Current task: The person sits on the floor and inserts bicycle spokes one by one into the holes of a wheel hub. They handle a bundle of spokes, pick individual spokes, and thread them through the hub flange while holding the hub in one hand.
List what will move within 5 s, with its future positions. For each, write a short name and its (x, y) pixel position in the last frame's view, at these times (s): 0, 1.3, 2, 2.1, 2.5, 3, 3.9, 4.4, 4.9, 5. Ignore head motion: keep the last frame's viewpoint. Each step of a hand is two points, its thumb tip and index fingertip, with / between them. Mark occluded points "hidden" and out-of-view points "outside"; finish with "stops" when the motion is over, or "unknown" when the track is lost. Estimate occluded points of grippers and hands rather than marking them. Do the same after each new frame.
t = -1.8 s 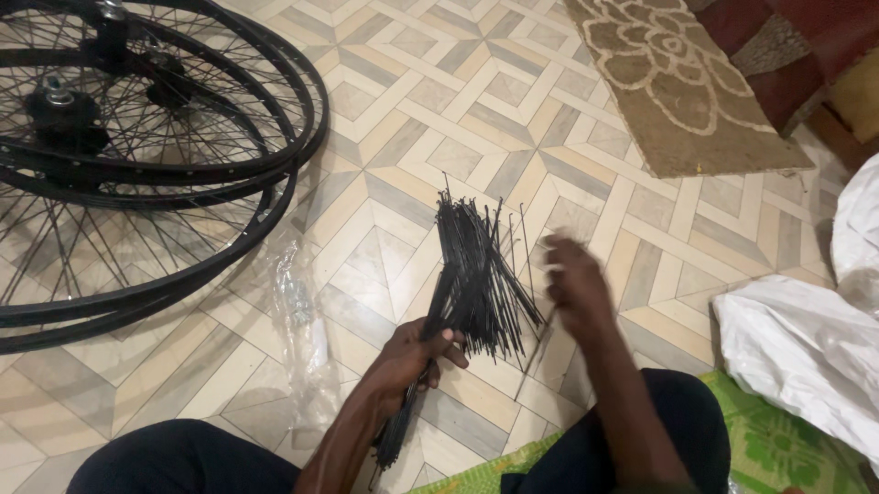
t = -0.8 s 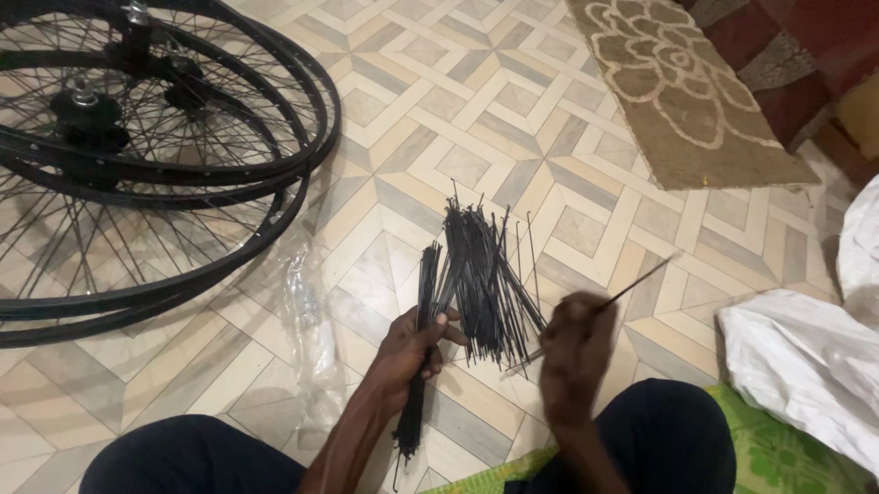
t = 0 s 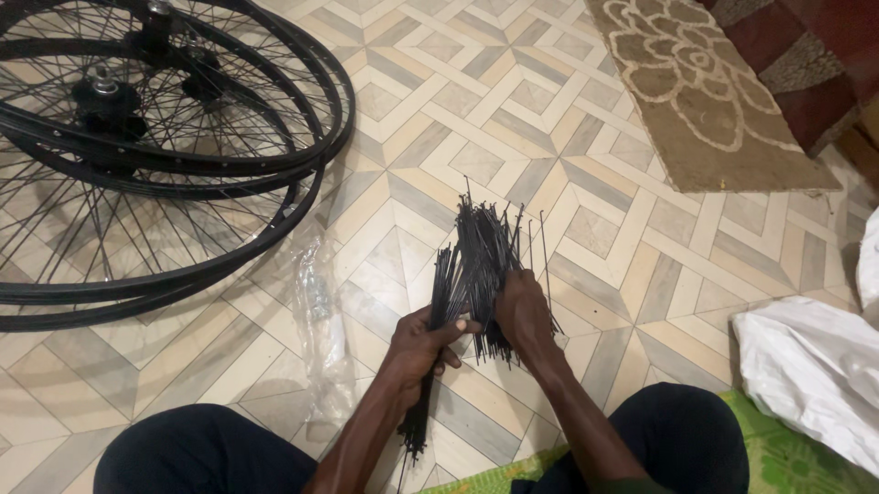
small bundle of black spokes: (430, 353) (407, 373) (403, 371) (402, 372) (401, 365) (404, 359) (380, 310) (445, 331) (460, 353) (460, 357)
left hand: (464, 324)/(467, 318) (423, 318)/(428, 343) (420, 309)/(427, 338) (419, 306)/(426, 336) (416, 302)/(425, 336) (420, 293)/(426, 324) (354, 262)/(378, 279) (440, 295)/(466, 312) (480, 339)/(490, 359) (477, 341)/(487, 365)
right hand: (502, 288)/(508, 283) (561, 289)/(550, 293) (529, 292)/(524, 288) (492, 296)/(479, 296) (452, 331)/(452, 328) (448, 358)/(442, 342) (510, 351)/(464, 358) (500, 317)/(477, 322) (534, 277)/(527, 263) (554, 268)/(549, 257)

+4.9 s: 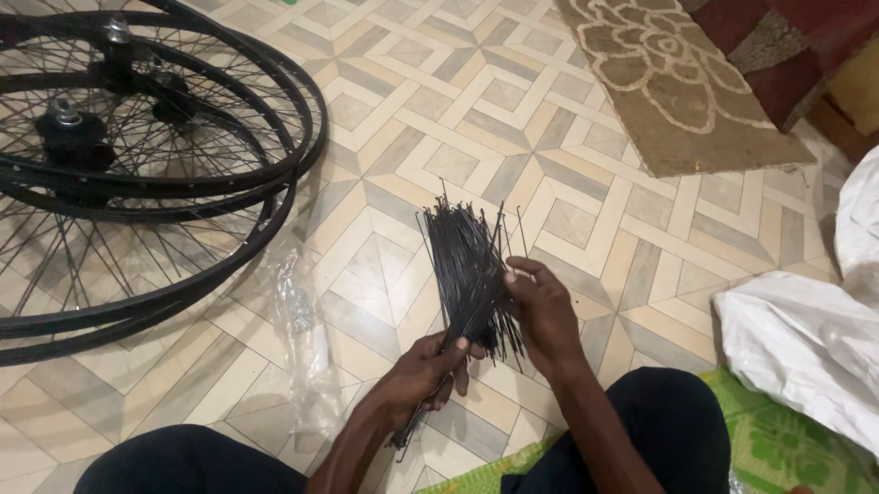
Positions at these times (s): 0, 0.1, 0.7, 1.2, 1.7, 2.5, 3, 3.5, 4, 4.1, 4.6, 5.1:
small bundle of black spokes: (446, 354) (447, 358) (443, 359) (440, 360) (440, 362) (439, 361) (439, 358) (428, 353) (425, 350) (423, 352) (421, 350) (434, 353)
left hand: (465, 338)/(477, 358) (463, 341)/(475, 364) (465, 343)/(473, 358) (465, 347)/(465, 362) (464, 342)/(467, 362) (462, 343)/(467, 361) (457, 338)/(464, 359) (447, 322)/(460, 346) (435, 315)/(451, 338) (434, 319)/(450, 340) (431, 316)/(447, 338) (449, 333)/(458, 358)
right hand: (514, 273)/(507, 260) (533, 262)/(529, 252) (514, 266)/(510, 269) (503, 280)/(512, 259) (559, 246)/(551, 244) (547, 252)/(545, 250) (557, 251)/(544, 253) (590, 247)/(582, 250) (625, 259)/(594, 259) (604, 268)/(578, 266) (682, 268)/(679, 269) (522, 247)/(514, 260)

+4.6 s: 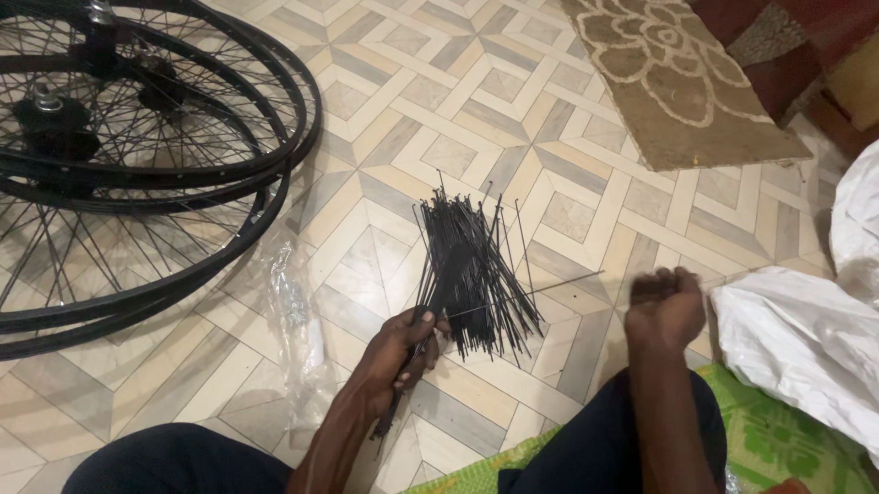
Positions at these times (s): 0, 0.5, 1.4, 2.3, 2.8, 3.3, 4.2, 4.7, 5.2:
small bundle of black spokes: (418, 344) (431, 347) (432, 347) (390, 318) (392, 314) (405, 317) (408, 327) (427, 333) (429, 337)
left hand: (428, 311)/(444, 332) (446, 328)/(454, 352) (449, 333)/(458, 354) (401, 295)/(420, 298) (401, 291)/(421, 296) (417, 294)/(437, 302) (431, 306)/(439, 308) (449, 326)/(454, 326) (449, 317)/(460, 332)
right hand: (678, 262)/(676, 264) (520, 241)/(511, 254) (509, 258)/(513, 263) (735, 246)/(712, 246) (532, 271)/(532, 257) (562, 258)/(510, 271) (491, 257)/(491, 254) (466, 260)/(474, 227) (549, 209)/(547, 206)

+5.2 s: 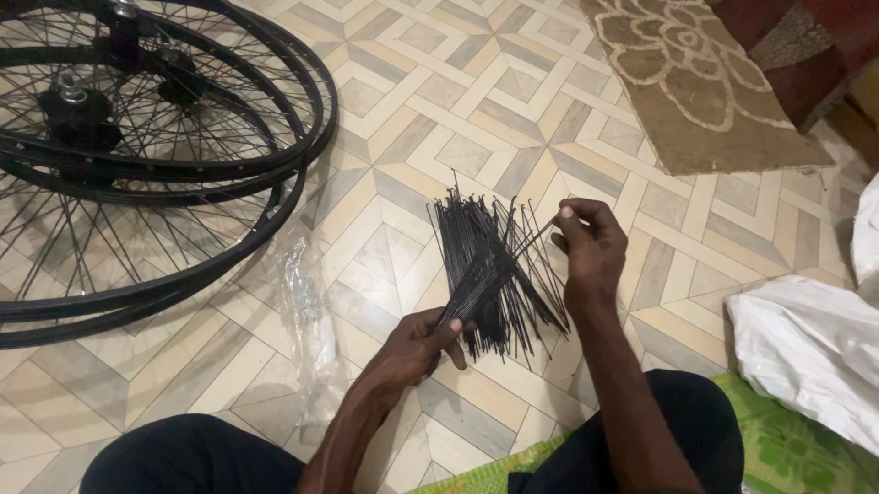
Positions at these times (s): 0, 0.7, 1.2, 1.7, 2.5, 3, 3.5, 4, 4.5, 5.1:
small bundle of black spokes: (439, 336) (425, 325) (435, 329) (428, 325) (432, 328) (432, 333) (434, 329) (427, 327) (423, 325) (434, 331)
left hand: (461, 318)/(471, 333) (440, 307)/(456, 318) (453, 315)/(465, 330) (448, 311)/(460, 310) (454, 311)/(469, 323) (457, 319)/(458, 332) (461, 321)/(461, 335) (450, 310)/(453, 327) (445, 309)/(457, 321) (454, 317)/(461, 333)
right hand: (564, 212)/(563, 208) (591, 246)/(586, 240) (570, 191)/(570, 192) (572, 226)/(569, 235) (529, 239)/(531, 238) (548, 234)/(552, 233) (539, 238)/(537, 235) (561, 223)/(549, 201) (537, 238)/(527, 226) (502, 253)/(502, 258)

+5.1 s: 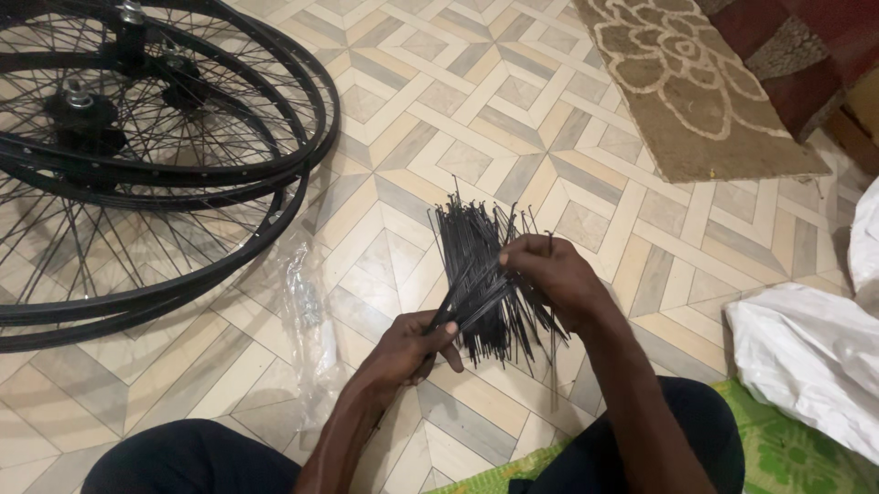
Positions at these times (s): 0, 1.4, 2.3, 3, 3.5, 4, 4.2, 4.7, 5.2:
small bundle of black spokes: (434, 336) (425, 331) (426, 315) (476, 370) (515, 282) (458, 295) (454, 298) (384, 316) (446, 280)
left hand: (455, 323)/(462, 339) (440, 308)/(458, 313) (456, 301)/(447, 326) (518, 374)/(519, 365) (450, 327)/(448, 265) (471, 317)/(475, 291) (468, 315)/(460, 285) (384, 271)/(400, 305) (456, 291)/(434, 268)
right hand: (502, 259)/(503, 264) (545, 272)/(535, 280) (546, 315)/(536, 305) (443, 320)/(416, 350) (536, 218)/(524, 230) (438, 290)/(454, 252) (421, 301)/(442, 250) (408, 382)/(418, 334) (451, 316)/(452, 304)

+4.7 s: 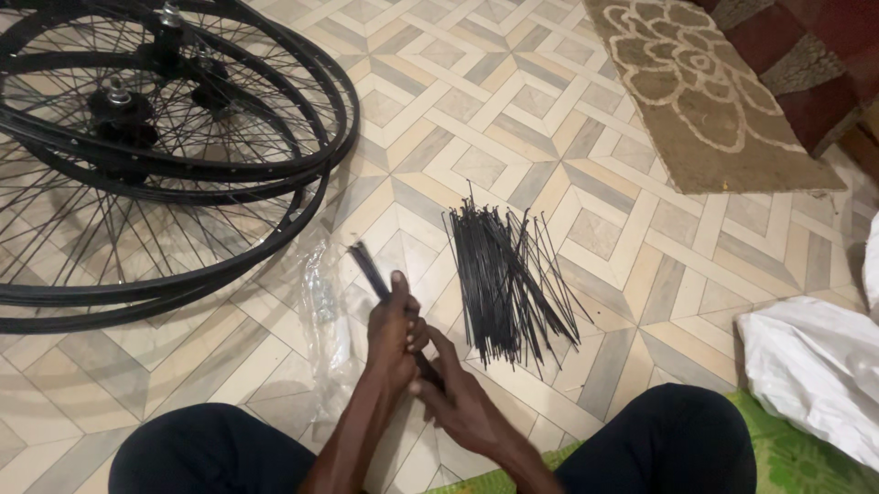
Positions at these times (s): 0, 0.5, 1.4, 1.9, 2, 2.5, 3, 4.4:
small bundle of black spokes: (396, 316) (457, 283) hidden hidden hidden hidden hidden hidden
large pile of black spokes: (504, 284) (504, 284) (489, 275) stops
clear plastic bag of spoke nipples: (327, 325) (327, 325) (327, 325) (327, 325) (327, 325) (330, 325) (462, 314) (401, 250)
left hand: (397, 271)/(412, 305) (467, 294)/(446, 270) (461, 258)/(463, 253) (472, 258)/(455, 241) (464, 272)/(441, 242) (328, 275)/(293, 283) (352, 261)/(397, 274) (380, 258)/(416, 269)
right hand: (417, 381)/(429, 334) (461, 318)/(462, 307) (462, 248)/(481, 235) (493, 269)/(503, 247) (498, 281)/(510, 260) (332, 329)/(345, 296) (458, 290)/(428, 275) (426, 276)/(432, 267)

